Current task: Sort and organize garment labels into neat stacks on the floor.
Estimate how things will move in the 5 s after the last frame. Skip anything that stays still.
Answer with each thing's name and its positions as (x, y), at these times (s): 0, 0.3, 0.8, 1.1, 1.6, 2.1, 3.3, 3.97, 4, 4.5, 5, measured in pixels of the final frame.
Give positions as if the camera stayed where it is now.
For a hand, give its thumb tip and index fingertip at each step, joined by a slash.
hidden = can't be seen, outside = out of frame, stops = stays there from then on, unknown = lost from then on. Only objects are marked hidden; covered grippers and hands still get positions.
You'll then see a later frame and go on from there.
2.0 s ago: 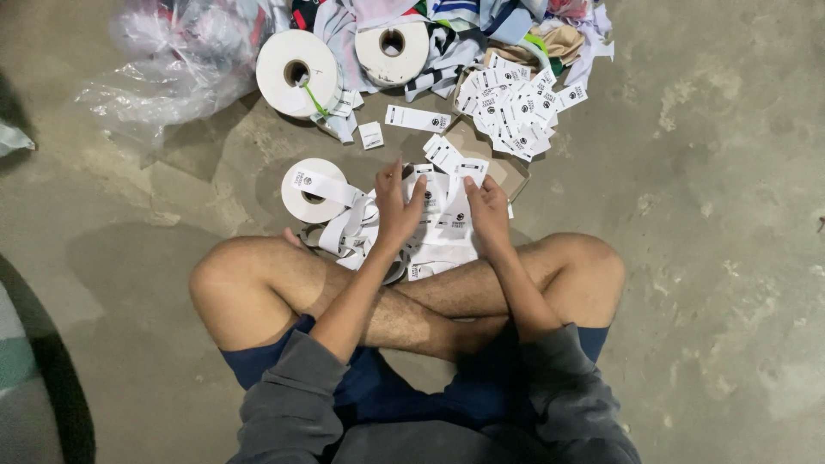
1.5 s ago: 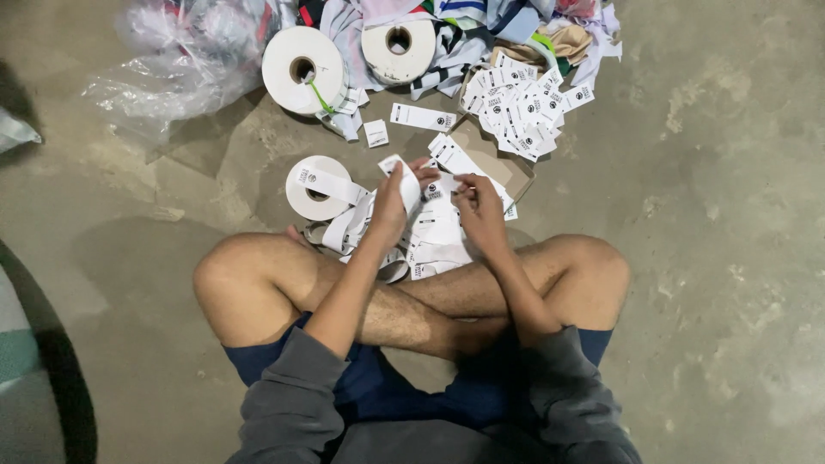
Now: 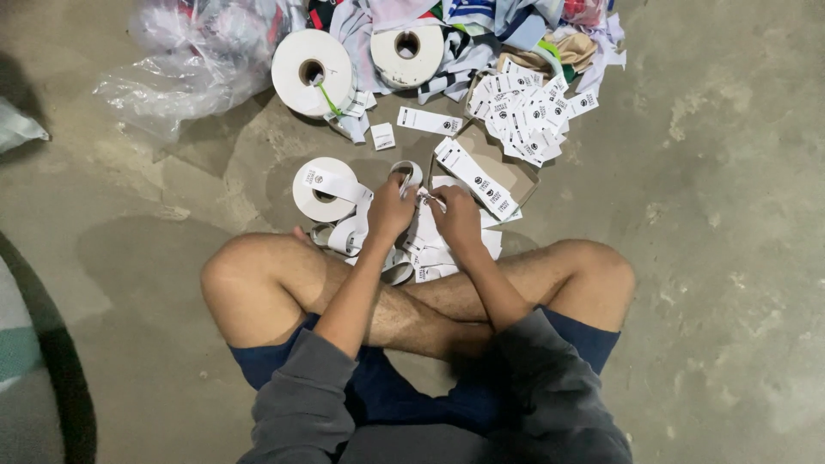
shallow cardboard tray with long labels: (487, 171) (487, 171) (487, 171) (487, 171) (487, 171) (483, 178) (465, 163) stops
bunch of white garment labels: (406, 186) (407, 181) (416, 186) (420, 188) (444, 201) (439, 191) (426, 196) (432, 201) (431, 197) (426, 215) (429, 228)
short white label: (434, 198) (448, 197) (431, 170) (482, 146) (522, 142) hidden hidden hidden hidden hidden hidden
short white label: hidden hidden hidden hidden hidden hidden hidden (470, 198) (469, 201) (466, 196) (447, 211)
left hand: (415, 187)/(403, 179) (414, 178)/(411, 176) (412, 184)/(409, 181) (426, 185)/(437, 185) (441, 211)/(454, 189) (433, 204)/(440, 165) (426, 209)/(420, 193) (434, 210)/(438, 198) (436, 208)/(438, 196) (425, 175)/(445, 178) (430, 175)/(440, 183)
right hand: (429, 201)/(432, 195) (440, 196)/(444, 190) (429, 186)/(430, 183) (482, 156)/(493, 143) (476, 194)/(497, 170) (476, 224)/(508, 180) (445, 192)/(467, 169) (456, 194)/(468, 178) (457, 199)/(465, 182) (458, 200)/(462, 199) (444, 212)/(441, 205)

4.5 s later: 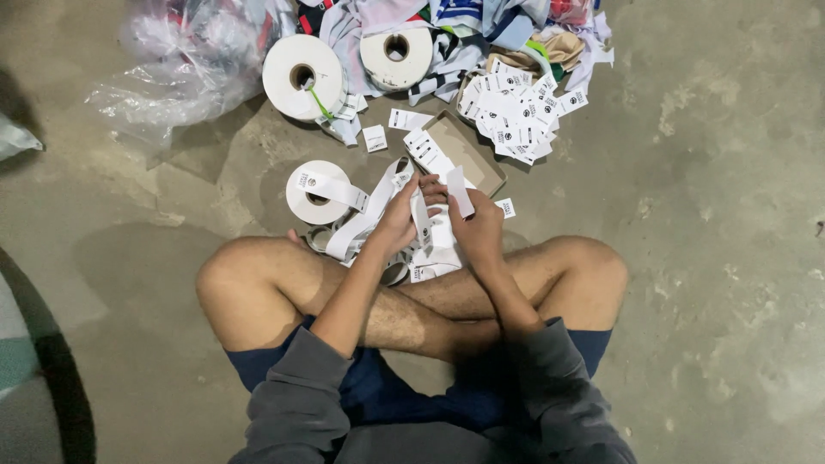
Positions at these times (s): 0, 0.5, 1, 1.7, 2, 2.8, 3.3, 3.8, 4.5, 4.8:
bunch of white garment labels: (420, 213) (424, 225) (421, 220) (420, 216) (449, 220) (447, 216) (442, 217) (395, 203) (407, 183) (416, 190)
short white label: (459, 192) (441, 207) (516, 138) hidden hidden hidden hidden hidden hidden hidden
short white label: (504, 209) (504, 209) (504, 209) (487, 215) (479, 226) hidden hidden hidden hidden hidden
left hand: (418, 172)/(438, 175) (423, 173)/(434, 181) (423, 190)/(440, 186) (442, 196)/(442, 198) (472, 242)/(462, 218) (453, 225)/(447, 196) (434, 177)/(431, 200) (389, 168)/(401, 166) (423, 184)/(424, 198) (432, 190)/(431, 206)
right hand: (452, 197)/(455, 195) (437, 209)/(435, 202) (509, 139)/(515, 120) (487, 218)/(489, 213) (470, 232)/(472, 219) (464, 207)/(467, 205) (448, 215)/(462, 189) (440, 260)/(443, 231) (447, 255)/(449, 229) (448, 238)/(453, 227)

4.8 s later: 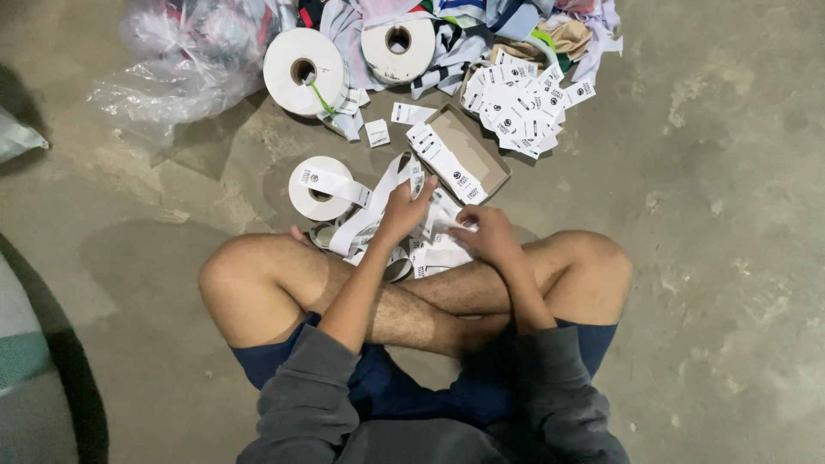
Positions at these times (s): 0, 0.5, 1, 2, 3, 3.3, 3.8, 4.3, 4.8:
bunch of white garment labels: (418, 184) (445, 194) (434, 204) (448, 195) (445, 192) (448, 196) (438, 205) (421, 191) (410, 183)
left hand: (434, 184)/(433, 201) (465, 207)/(446, 208) (430, 167)/(447, 189) (449, 194)/(437, 189) (447, 174)/(423, 180) (438, 186)/(430, 189) (447, 176)/(446, 180) (431, 163)/(432, 179) (419, 171)/(429, 177)
right hand: (451, 233)/(456, 222) (452, 204)/(459, 201) (451, 206)/(437, 199) (462, 182)/(462, 186) (466, 187)/(471, 184) (459, 186)/(459, 188) (455, 198)/(465, 174) (426, 219)/(437, 193) (473, 177)/(471, 171)

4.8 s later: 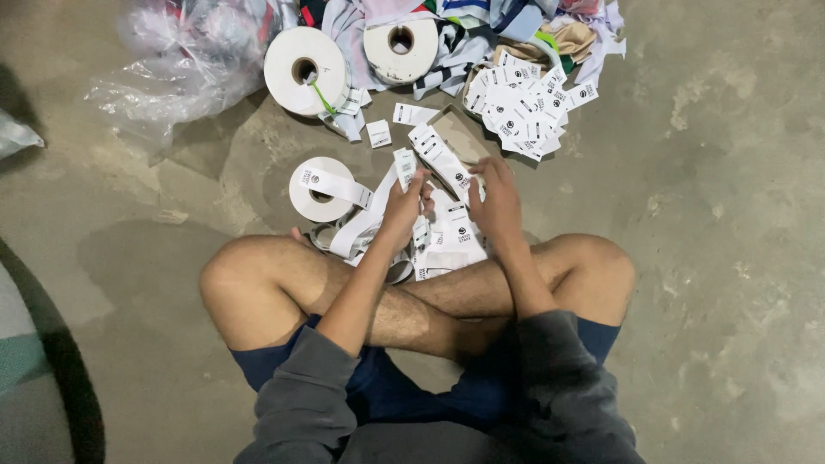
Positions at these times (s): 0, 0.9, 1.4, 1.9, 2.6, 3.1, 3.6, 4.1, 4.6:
cardboard box heaped with short labels: (517, 106) (517, 106) (517, 106) (517, 106) (516, 129) (511, 146) (516, 140) stops
bunch of white garment labels: (410, 183) (400, 181) (430, 186) (434, 192) (432, 187) (423, 179) (425, 183) (397, 196) (424, 183)
left hand: (420, 171)/(430, 177) (408, 163)/(415, 151) (434, 207)/(433, 197) (443, 207)/(436, 195) (446, 204)/(439, 197) (439, 191)/(429, 196) (438, 198)/(422, 193) (382, 153)/(399, 169) (429, 172)/(436, 185)
right hand: (473, 178)/(472, 171) (457, 217)/(474, 216) (467, 214)/(470, 212) (522, 141)/(534, 117) (512, 178)/(512, 170) (494, 204)/(505, 182) (521, 187)/(521, 172) (434, 248)/(444, 224) (452, 217)/(457, 211)

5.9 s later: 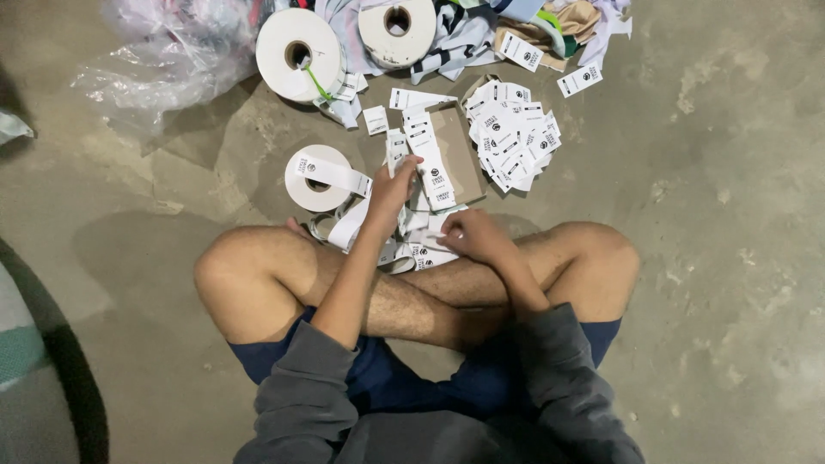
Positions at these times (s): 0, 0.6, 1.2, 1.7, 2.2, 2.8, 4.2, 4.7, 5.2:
bunch of white garment labels: (404, 168) (433, 187) (422, 183) (420, 191) (431, 201) (423, 172) (422, 173) (423, 181) (439, 186)
short white label: (432, 237) (451, 191) (519, 149) hidden hidden hidden hidden hidden hidden
left hand: (416, 159)/(423, 162) (450, 173)/(431, 170) (436, 164)/(431, 170) (399, 147)/(447, 164) (429, 183)/(423, 190) (419, 180)/(435, 184) (439, 173)/(424, 164) (448, 179)/(433, 175) (438, 178)/(431, 177)
right hand: (443, 240)/(443, 233) (461, 189)/(458, 187) (531, 151)/(532, 146) (448, 184)/(457, 170) (455, 180)/(462, 178) (434, 208)/(439, 203) (451, 184)/(455, 183) (503, 149)/(540, 137) (464, 176)/(467, 177)

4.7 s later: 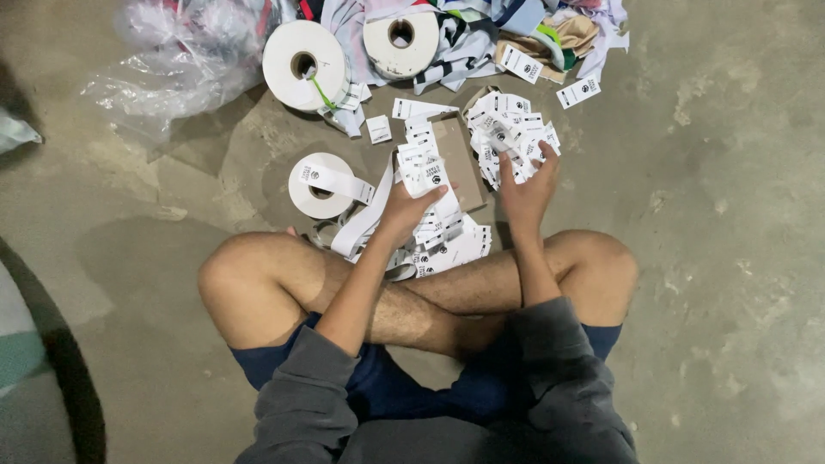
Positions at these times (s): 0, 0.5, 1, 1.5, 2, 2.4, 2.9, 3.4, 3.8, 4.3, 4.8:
short white label: hidden (472, 186) (467, 197) (492, 187) hidden hidden hidden hidden hidden hidden hidden
few short white labels: hidden hidden hidden hidden (460, 203) (491, 168) hidden hidden hidden hidden hidden
short white label: hidden hidden hidden hidden hidden hidden hidden hidden (481, 197) (507, 160) hidden
left hand: (452, 185)/(437, 181) (441, 184)/(434, 183) (456, 188)/(445, 178) (441, 171)/(436, 169) (452, 185)/(439, 169) (437, 175)/(436, 166) (449, 174)/(431, 165) (431, 161)/(423, 164) (449, 172)/(438, 171) (434, 169)/(430, 172) (446, 176)/(435, 172)
right hand: (506, 156)/(542, 145) (467, 182)/(470, 184) (459, 184)/(461, 182) (490, 170)/(493, 169) (454, 186)/(460, 187) (499, 154)/(502, 158) (507, 160)/(529, 147) (498, 150)/(498, 158) (473, 179)/(478, 169) (462, 182)/(468, 192) (455, 180)/(467, 182)

